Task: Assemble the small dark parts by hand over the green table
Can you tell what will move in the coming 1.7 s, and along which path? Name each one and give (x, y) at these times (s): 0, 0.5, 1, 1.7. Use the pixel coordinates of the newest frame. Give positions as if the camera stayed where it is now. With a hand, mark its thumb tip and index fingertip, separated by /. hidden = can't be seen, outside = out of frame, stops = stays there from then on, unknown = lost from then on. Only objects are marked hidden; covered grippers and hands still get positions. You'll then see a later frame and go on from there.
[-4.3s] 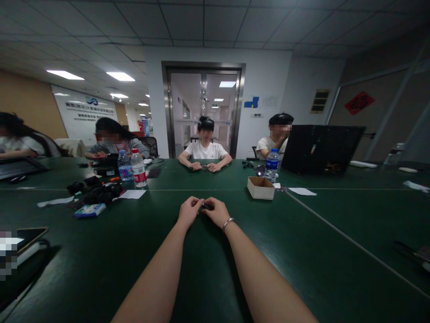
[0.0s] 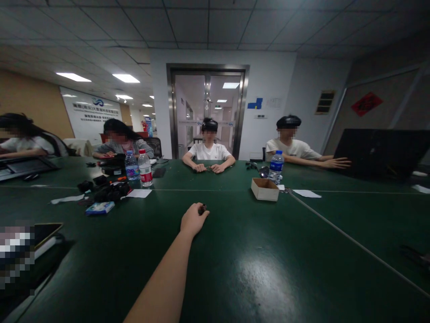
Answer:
small black part with silver screw: (202, 209) (206, 207) (210, 206) (213, 209)

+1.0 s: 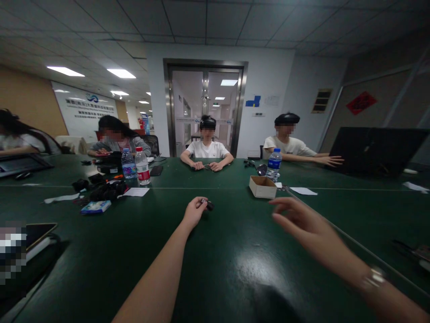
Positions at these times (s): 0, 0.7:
right hand: (275, 216)/(271, 206) (212, 204)/(213, 204)

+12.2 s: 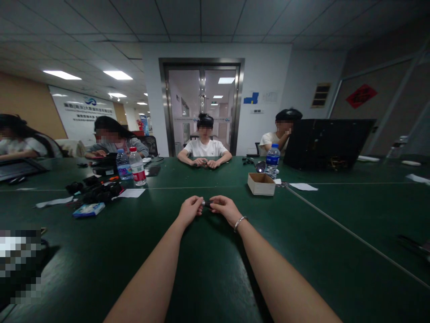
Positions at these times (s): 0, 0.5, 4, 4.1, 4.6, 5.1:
small black part with silver screw: (207, 205) (208, 203) (269, 223) (247, 214) (212, 203) (210, 200)
right hand: (210, 205)/(211, 200) (211, 205)/(212, 200) (262, 230)/(261, 225) (242, 220)/(242, 216) (211, 206)/(209, 204) (209, 206)/(210, 200)

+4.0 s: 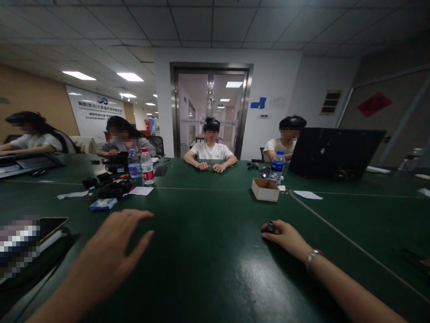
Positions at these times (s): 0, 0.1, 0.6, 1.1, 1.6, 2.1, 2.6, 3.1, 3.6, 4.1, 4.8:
small black part with silver screw: (271, 228) (250, 217) (216, 205) stops
right hand: (264, 234)/(263, 230) (245, 224)/(245, 219) (215, 208)/(213, 205) (213, 207)/(214, 202) (217, 203)/(216, 198) (217, 204)/(216, 198) (217, 204)/(216, 197) (216, 204)/(216, 197) (216, 201)/(216, 198) (217, 196)/(217, 205) (217, 197)/(217, 203)

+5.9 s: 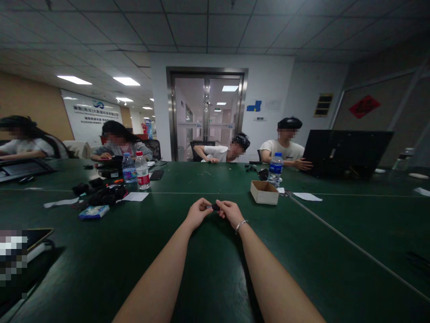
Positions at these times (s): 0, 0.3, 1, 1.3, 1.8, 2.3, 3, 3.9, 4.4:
left hand: (214, 210)/(210, 207) (213, 207)/(210, 208) (211, 205)/(211, 209) (213, 210)/(210, 207) (211, 205)/(209, 207) (211, 207)/(210, 204) (210, 201)/(207, 216) (209, 202)/(208, 211) (212, 206)/(211, 203)

